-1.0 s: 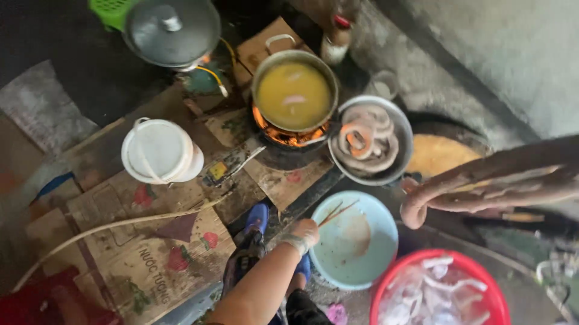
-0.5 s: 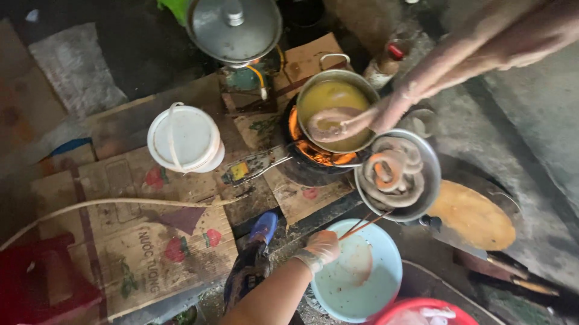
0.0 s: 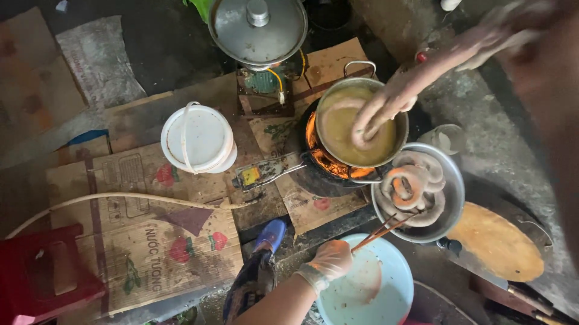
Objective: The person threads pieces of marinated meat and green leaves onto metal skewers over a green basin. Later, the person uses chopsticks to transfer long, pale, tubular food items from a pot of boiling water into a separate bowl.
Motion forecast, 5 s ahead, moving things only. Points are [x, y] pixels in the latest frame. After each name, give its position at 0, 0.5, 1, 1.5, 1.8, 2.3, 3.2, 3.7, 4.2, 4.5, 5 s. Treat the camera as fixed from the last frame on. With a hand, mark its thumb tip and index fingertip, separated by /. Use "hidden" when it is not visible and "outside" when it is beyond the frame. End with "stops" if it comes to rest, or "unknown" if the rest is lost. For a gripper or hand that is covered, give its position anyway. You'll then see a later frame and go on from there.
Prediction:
long pale sausage: [396, 96] [349, 97] [357, 109] [357, 109] [357, 109] [357, 109] [357, 109] hidden hidden hidden hidden
pair of long wooden chopsticks: [376, 235] [376, 216] [400, 216] [380, 159] [347, 170] [328, 88] [305, 65] [385, 158] [376, 144] [381, 136] [455, 195]
metal pot lid with knob: [258, 22] [258, 22] [258, 22] [258, 22] [258, 22] [258, 22] [292, 1] [379, 118] [355, 104] [349, 96] [344, 33]
left hand: [347, 256]/[341, 259] [354, 246]/[345, 252] [370, 246]/[370, 256] [375, 216]/[383, 221] [345, 211]/[352, 205] [322, 218]/[333, 220] [315, 208]/[327, 209] [329, 218]/[340, 220] [336, 218]/[344, 220] [337, 218]/[345, 221] [343, 210]/[351, 214]
right hand: [560, 10]/[541, 13] [396, 119]/[397, 109] [428, 119]/[423, 109] [351, 260]/[354, 246] [365, 233]/[371, 210] [341, 158]/[346, 137] [317, 126]/[321, 112] [378, 218]/[382, 205] [364, 205]/[366, 192] [364, 201]/[367, 187] [404, 234]/[412, 224]

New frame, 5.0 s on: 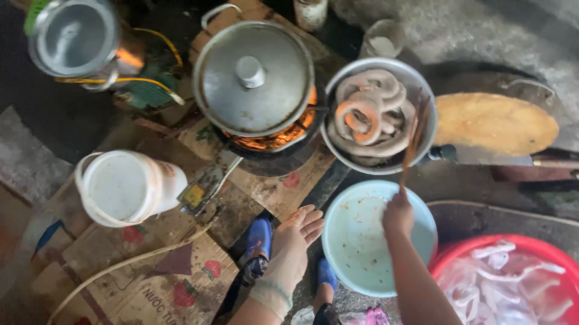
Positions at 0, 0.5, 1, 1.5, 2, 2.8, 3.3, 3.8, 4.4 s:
pair of long wooden chopsticks: [413, 142] [386, 131] [404, 124] [404, 124] [404, 124] [404, 124] [404, 124] hidden hidden
light blue plastic basin: [379, 238] [379, 238] [379, 238] [397, 215] [397, 224] [369, 304] hidden hidden outside
left hand: [300, 210]/[313, 208] [299, 202]/[311, 203] [301, 201]/[311, 206] [311, 204]/[320, 209] [319, 203]/[326, 206] [319, 195]/[327, 196] [449, 277]/[444, 274] outside outside
right hand: [393, 198]/[398, 183] [362, 173]/[376, 167] [355, 275]/[362, 273] [366, 262]/[359, 259] [385, 226]/[372, 224] outside unknown

